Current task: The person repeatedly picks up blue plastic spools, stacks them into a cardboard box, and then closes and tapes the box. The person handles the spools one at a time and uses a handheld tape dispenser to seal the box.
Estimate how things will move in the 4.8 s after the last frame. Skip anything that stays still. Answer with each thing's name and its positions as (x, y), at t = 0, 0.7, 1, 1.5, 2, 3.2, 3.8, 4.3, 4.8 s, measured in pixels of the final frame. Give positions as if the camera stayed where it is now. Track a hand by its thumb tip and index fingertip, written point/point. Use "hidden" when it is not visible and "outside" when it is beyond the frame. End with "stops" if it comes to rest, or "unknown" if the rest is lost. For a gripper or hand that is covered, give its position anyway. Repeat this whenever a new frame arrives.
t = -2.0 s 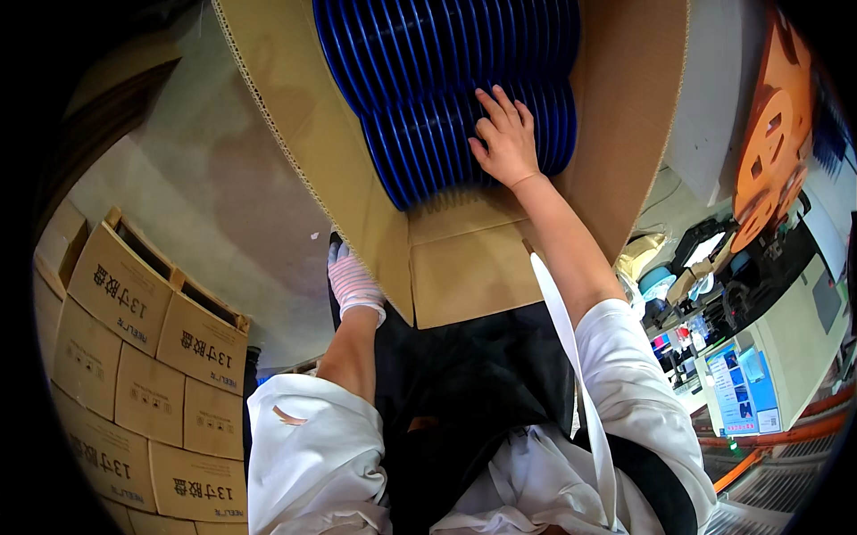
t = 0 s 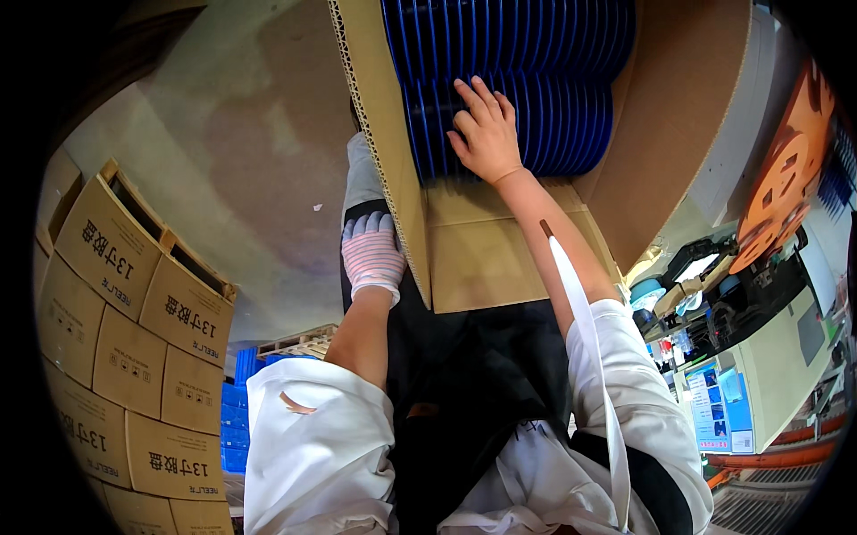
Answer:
blue plastic spool: hidden hidden hidden (537, 124) (519, 99) hidden hidden hidden hidden
left hand: (399, 236)/(387, 219) (399, 237)/(385, 218) (397, 233)/(384, 216) (395, 231)/(383, 214) (382, 220)/(376, 213) (436, 320)/(419, 313) (491, 299)/(479, 280) (477, 301)/(465, 275) (486, 301)/(473, 276)
right hand: (459, 129)/(460, 126) (436, 136)/(441, 126) (429, 139)/(435, 127) (525, 140)/(540, 116) (508, 146)/(527, 114) (657, 269)/(660, 247) (579, 230)/(594, 195) (575, 151)/(591, 132) (582, 141)/(587, 132)

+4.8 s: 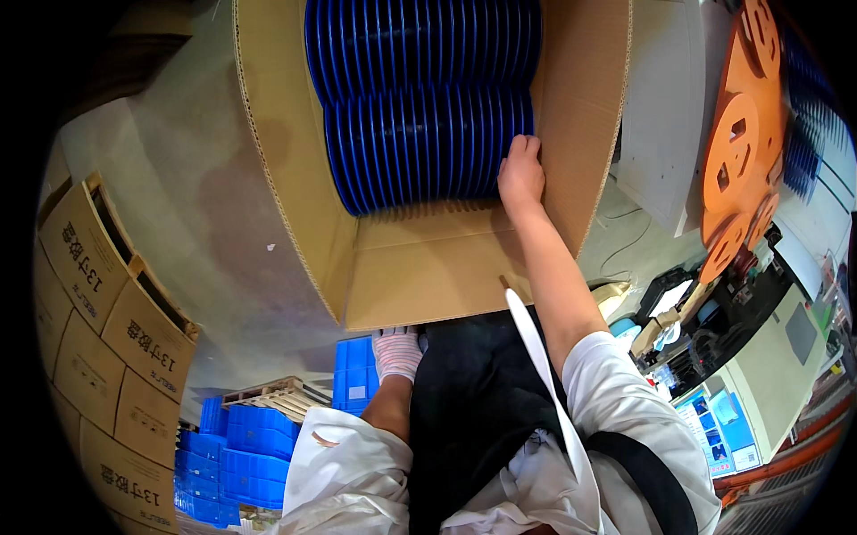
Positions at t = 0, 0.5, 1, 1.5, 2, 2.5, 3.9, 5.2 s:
right hand: (511, 154)/(516, 145) (513, 166)/(500, 139) (493, 149)/(490, 140) (475, 150)/(480, 144) (464, 151)/(463, 146) (455, 149)/(445, 142) (416, 149)/(405, 144) (376, 155)/(379, 150)

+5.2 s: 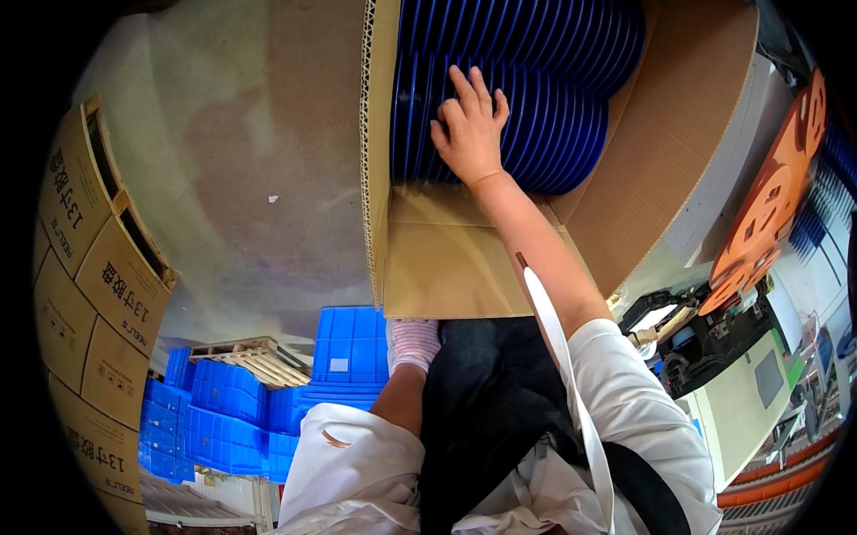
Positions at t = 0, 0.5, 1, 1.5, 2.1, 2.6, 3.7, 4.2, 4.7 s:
blue plastic spool: hidden hidden hidden hidden hidden hidden (786, 283) (675, 328) (629, 288)
blue plastic spool: hidden hidden hidden hidden hidden hidden (808, 364) (678, 350) (761, 353)
left hand: (434, 320)/(433, 291) (433, 313)/(432, 287) (426, 301)/(424, 284) (431, 298)/(417, 278) (510, 277)/(491, 261) (514, 289)/(495, 277) (368, 385)/(316, 364) (605, 379)/(593, 354) (590, 348)/(539, 263)
right hand: (439, 122)/(446, 117) (429, 121)/(427, 110) (420, 118)/(428, 104) (430, 133)/(434, 105) unknown

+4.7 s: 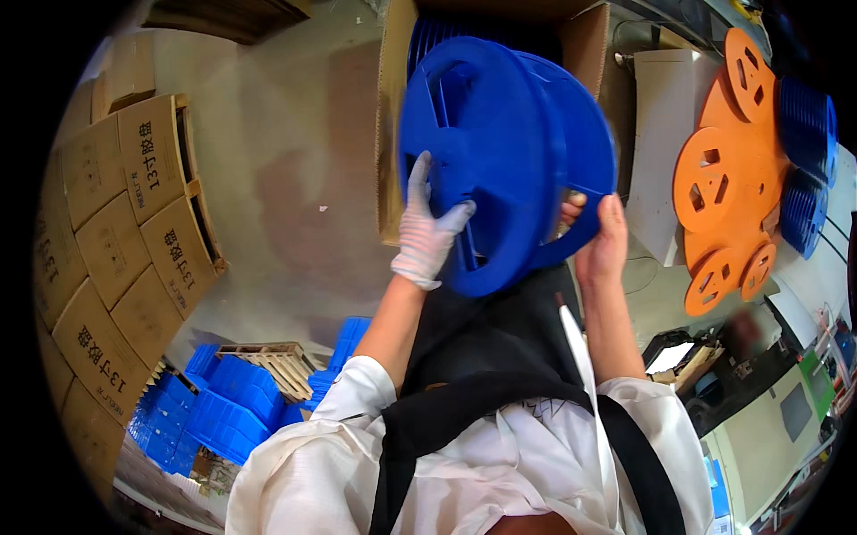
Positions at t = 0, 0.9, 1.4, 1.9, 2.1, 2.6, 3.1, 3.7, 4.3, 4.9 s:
blue plastic spool: (471, 163) (341, 182) (401, 131) (394, 114) (391, 112) (401, 116) (413, 135) hidden hidden hidden
blue plastic spool: (552, 160) (446, 150) (468, 153) (478, 153) (479, 152) (481, 153) (516, 149) (435, 208) (387, 228) (367, 295)
left hand: (465, 207)/(432, 162) (366, 214)/(374, 185) (409, 152)/(403, 138) (402, 126)/(403, 116) (399, 123)/(397, 115) (388, 116)/(397, 119) (401, 208)/(402, 198) (350, 250)/(324, 232) (408, 271)/(347, 241) (382, 292)/(386, 289)
right hand: (611, 193)/(593, 189) (479, 149)/(473, 156) (512, 155)/(518, 146) (523, 161)/(530, 150) (522, 161)/(530, 148) (519, 161)/(524, 151) (595, 195)/(580, 209) (529, 226)/(518, 243) (461, 238)/(452, 254) (534, 119)/(533, 116)

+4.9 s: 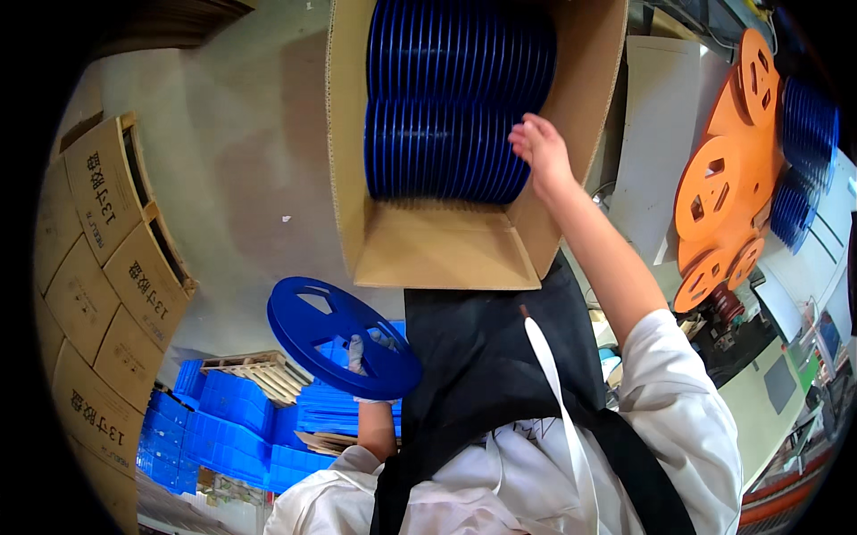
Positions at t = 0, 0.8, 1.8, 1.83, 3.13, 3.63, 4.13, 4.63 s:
blue plastic spool: (345, 340) (365, 335) (327, 342) (327, 342) (335, 336) (258, 346) (796, 262) (726, 199)
blue plastic spool: hidden (543, 53) (450, 67) (446, 65) (382, 57) stops
left hand: (361, 336)/(365, 329) (383, 344)/(394, 336) (344, 341)/(354, 333) (343, 341)/(353, 334) (357, 338)/(360, 329) (316, 341)/(293, 302) (748, 268)/(747, 189) (349, 188)/(303, 166)
right hand: (523, 124)/(521, 117) (525, 69)/(527, 66) (536, 81)/(527, 112) (528, 74)/(519, 104) (376, 151)/(402, 106) (395, 402)/(357, 338) (768, 357)/(781, 327) (681, 199)/(701, 197)

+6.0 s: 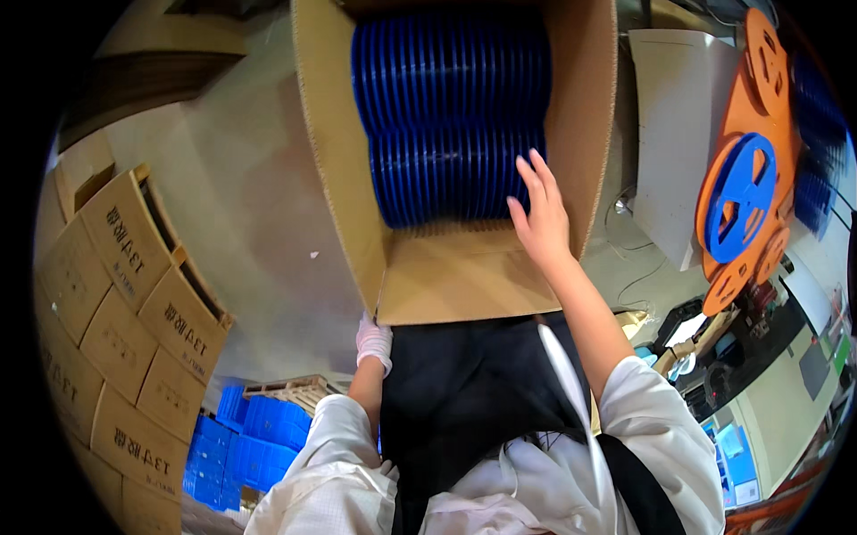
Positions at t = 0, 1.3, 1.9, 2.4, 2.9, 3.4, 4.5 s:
left hand: (383, 310)/(373, 308) (390, 325)/(388, 311) (404, 317)/(396, 306) (405, 310)/(395, 301) (402, 306)/(398, 302) (401, 307)/(398, 299) (412, 311)/(402, 312)
right hand: (517, 200)/(523, 161) (535, 99)/(523, 78) (514, 87)/(507, 77) (497, 85)/(491, 78) (481, 82)/(476, 77) (467, 80)/(466, 77) (425, 86)/(422, 83)

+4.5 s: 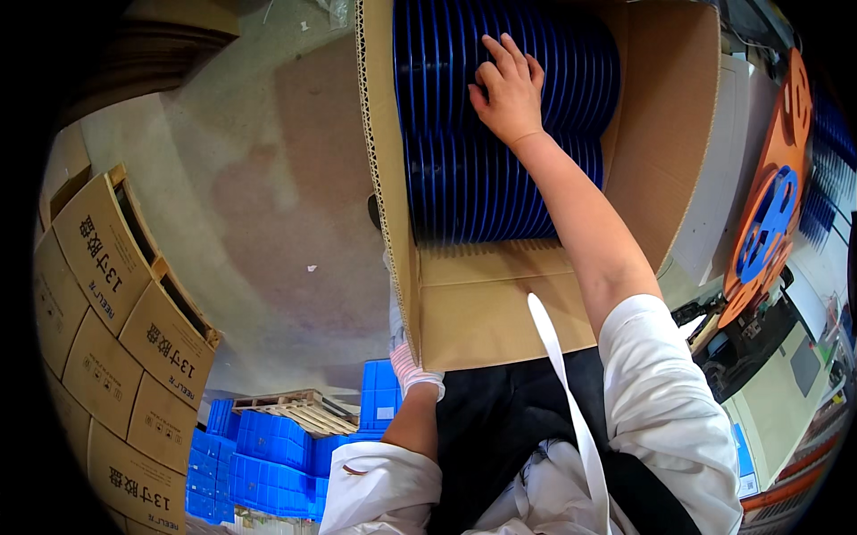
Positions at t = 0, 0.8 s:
right hand: (479, 83)/(478, 79) (452, 84)/(436, 76)

